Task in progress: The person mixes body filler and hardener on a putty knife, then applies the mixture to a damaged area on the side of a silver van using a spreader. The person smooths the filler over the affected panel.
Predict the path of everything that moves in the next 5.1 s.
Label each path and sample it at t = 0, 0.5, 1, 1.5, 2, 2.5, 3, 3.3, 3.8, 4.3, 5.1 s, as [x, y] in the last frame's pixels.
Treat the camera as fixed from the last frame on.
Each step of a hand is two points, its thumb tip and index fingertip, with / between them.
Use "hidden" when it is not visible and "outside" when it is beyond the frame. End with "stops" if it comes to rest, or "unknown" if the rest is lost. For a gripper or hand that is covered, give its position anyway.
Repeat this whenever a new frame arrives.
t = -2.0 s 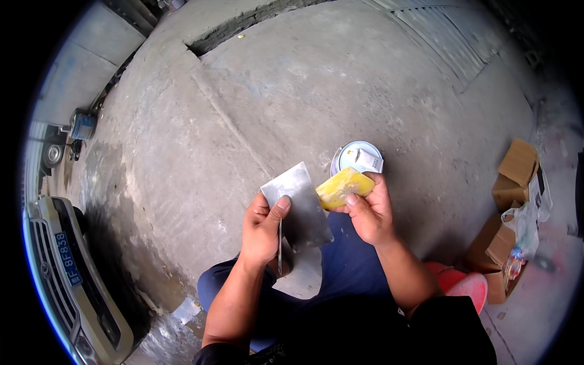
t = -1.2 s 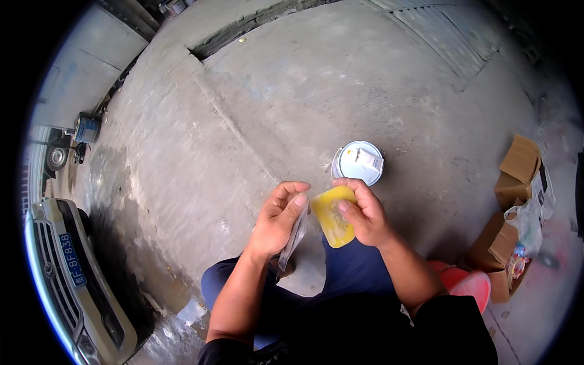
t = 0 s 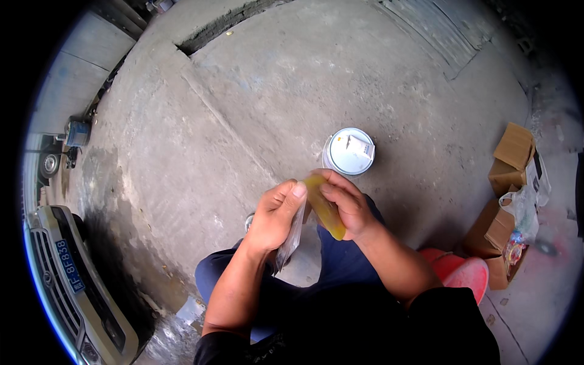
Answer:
yellow plastic spreader: [324, 207] [325, 193] [317, 194] [336, 178] [342, 176] [320, 211] [320, 192] [367, 189] [373, 211] [388, 230] [388, 230]
metal putty blade: [292, 237] [315, 260] [303, 233] [338, 252] [297, 246] [289, 241] [305, 241] [313, 255] [298, 212] [302, 208] [308, 189]
metal putty blade: [282, 254] [295, 261] [290, 247] [316, 255] [292, 255] [279, 249] hidden hidden hidden [283, 221] [277, 232]
left hand: [301, 184]/[305, 203] [328, 209]/[330, 213] [295, 182]/[298, 196] [322, 208]/[313, 213] [315, 203]/[313, 206] [306, 194]/[302, 203] [312, 194]/[312, 212] [340, 216]/[331, 225] [312, 164]/[314, 181] [282, 177]/[293, 189] [283, 181]/[282, 177]
right hand: [326, 188]/[310, 179] [330, 176]/[320, 164] [323, 179]/[317, 160] [345, 162]/[346, 148] [351, 160]/[350, 145] [327, 197]/[323, 177] [334, 183]/[337, 165] [373, 178]/[377, 162] [381, 204]/[379, 186] [385, 211]/[387, 210] [316, 183]/[317, 187]

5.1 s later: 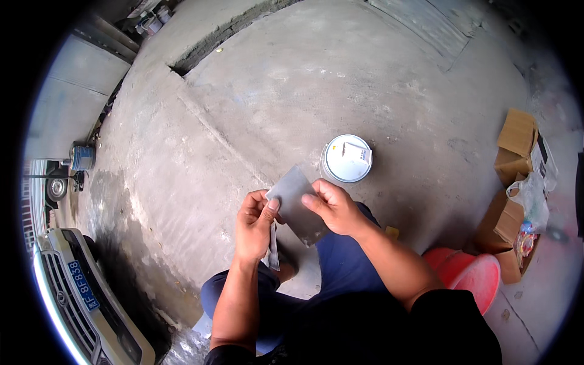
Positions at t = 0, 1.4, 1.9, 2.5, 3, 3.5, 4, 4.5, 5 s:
metal putty blade: [299, 204] [278, 198] [280, 196] [265, 196] [315, 241] [279, 203] [279, 205] [292, 189] [367, 160]
metal putty blade: [272, 248] [261, 236] [266, 236] [257, 234] [307, 262] [273, 245] [259, 241] stops
round white can lid: [349, 158] [349, 158] [349, 158] [349, 158] [345, 159] [349, 156] [425, 179] [419, 199] [419, 199]
left hand: [274, 199]/[273, 194] [254, 197]/[255, 199] [255, 193]/[255, 196] [241, 195]/[241, 196] [315, 234]/[318, 227] [260, 204]/[258, 204] [247, 190]/[249, 200] [255, 193]/[258, 196] [246, 195]/[255, 205]
right hand: [307, 198]/[310, 201] [368, 168]/[368, 170] [299, 192]/[300, 191] [350, 210]/[348, 204] [368, 163]/[371, 157] [371, 159]/[373, 158] [423, 194]/[431, 191] [348, 208]/[342, 195] [377, 164]/[373, 153]

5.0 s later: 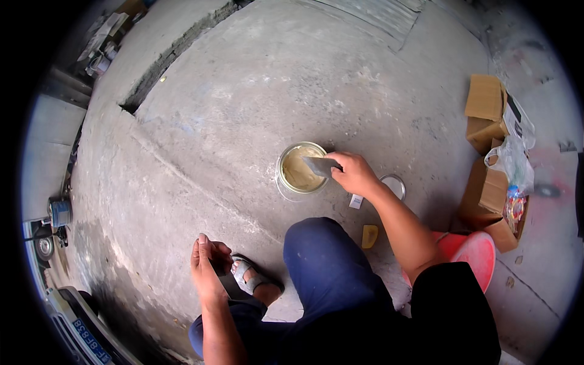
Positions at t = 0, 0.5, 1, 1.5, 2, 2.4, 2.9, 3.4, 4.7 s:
metal putty blade: [322, 167] [290, 172] [296, 167] [293, 170] [284, 175] [300, 172] [317, 173] [298, 227] [285, 195]
metal putty blade: [228, 280] [227, 288] [229, 290] [234, 290] [236, 283] [244, 266] [258, 247] [252, 236] [210, 210]
left hand: [201, 236]/[212, 244] [210, 247]/[215, 252] [213, 247]/[218, 251] [218, 248]/[224, 252] [210, 245]/[229, 248] [228, 237]/[238, 243] [248, 228]/[250, 222] [240, 235]/[244, 208] [210, 239]/[194, 206]
right hand: [334, 169]/[327, 157] [302, 177]/[296, 179] [304, 169]/[302, 168] [302, 172]/[292, 164] [293, 177]/[284, 169] [309, 171]/[306, 162] [339, 180]/[338, 173] [333, 227]/[350, 230] [311, 199]/[302, 169]

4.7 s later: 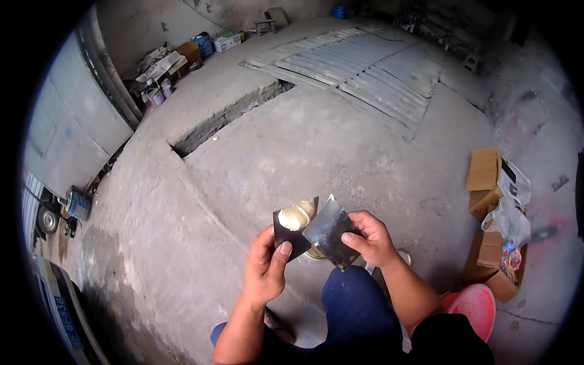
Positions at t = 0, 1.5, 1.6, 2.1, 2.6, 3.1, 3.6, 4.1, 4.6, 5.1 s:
metal putty blade: [332, 233] [341, 238] [323, 259] [328, 232] [335, 211] [325, 213] [296, 235] [319, 241] [311, 230] [317, 203]
metal putty blade: [294, 228] [289, 226] [289, 226] [279, 221] [288, 235] [286, 244] [261, 253] [261, 225] [277, 230] [277, 236]
left hand: [288, 246]/[284, 224] [279, 229]/[275, 215] [283, 229]/[278, 215] [278, 235]/[268, 211] [282, 241]/[282, 222] [274, 244]/[274, 219] [256, 252]/[277, 243] [255, 230]/[251, 214] [278, 244]/[275, 214] [270, 240]/[270, 220]
right hand: [347, 236]/[343, 219] [344, 232]/[337, 216] [330, 247]/[320, 234] [334, 227]/[333, 216] [339, 216]/[332, 199] [343, 222]/[327, 217] [297, 229]/[295, 222] [324, 235]/[319, 227] [317, 225]/[318, 214] [328, 210]/[322, 191]

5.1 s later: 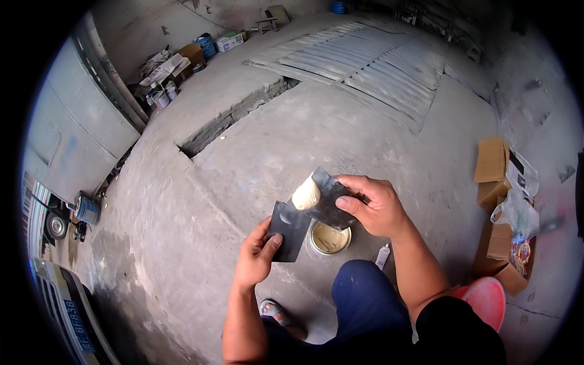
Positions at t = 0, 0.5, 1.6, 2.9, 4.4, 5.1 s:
metal putty blade: [327, 198] [323, 210] [324, 230] [349, 237] [319, 226] [350, 243]
metal putty blade: [287, 232] [296, 235] [284, 218] [294, 222] [297, 245] [301, 226]
left hand: [281, 236]/[280, 216] [283, 236]/[283, 216] [282, 230]/[271, 217] [287, 223]/[288, 211] [289, 244]/[292, 223] [295, 230]/[293, 211]
right hand: [338, 204]/[332, 186] [345, 218]/[330, 211] [319, 233]/[315, 217] [347, 236]/[337, 222] [344, 240]/[325, 240] [357, 235]/[352, 215]

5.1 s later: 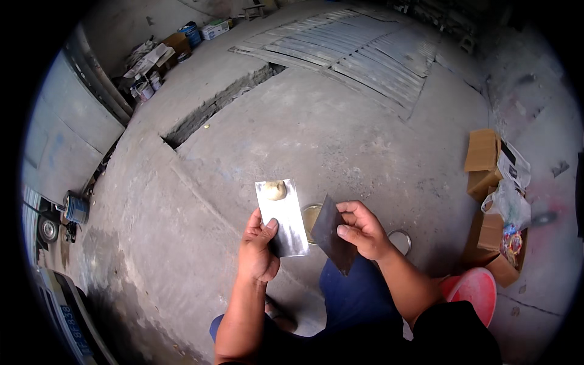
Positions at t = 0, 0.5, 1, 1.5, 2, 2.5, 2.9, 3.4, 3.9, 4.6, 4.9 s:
metal putty blade: [334, 235] [341, 205] [322, 213] [312, 214] [331, 200] [297, 203] [260, 224] [244, 239] [235, 234] [226, 241] [229, 243]
metal putty blade: [282, 217] [283, 214] [293, 218] [289, 237] [308, 234] [296, 235] [257, 247] [242, 262] [235, 259] [227, 265] [229, 267]
round white can lid: [399, 244] [399, 244] [399, 244] [399, 244] [399, 244] [399, 244] [399, 244] [399, 241] [337, 213] [311, 227] [311, 227]
left hand: [276, 221]/[273, 202] [277, 222]/[272, 200] [294, 233]/[296, 212] [280, 235]/[282, 214] [297, 237]/[300, 218] [289, 238]/[289, 219] [247, 247]/[245, 229] [234, 262]/[230, 243] [229, 262]/[222, 244] [216, 270]/[211, 252] [220, 270]/[214, 252]
right hand: [342, 226]/[336, 205] [342, 199]/[339, 185] [327, 207]/[325, 190] [332, 228]/[317, 224] [341, 205]/[339, 184] [395, 212]/[394, 218] [399, 260]/[398, 264] [403, 256]/[402, 260] [342, 238]/[339, 234] [358, 236]/[364, 231] [367, 244]/[378, 240]

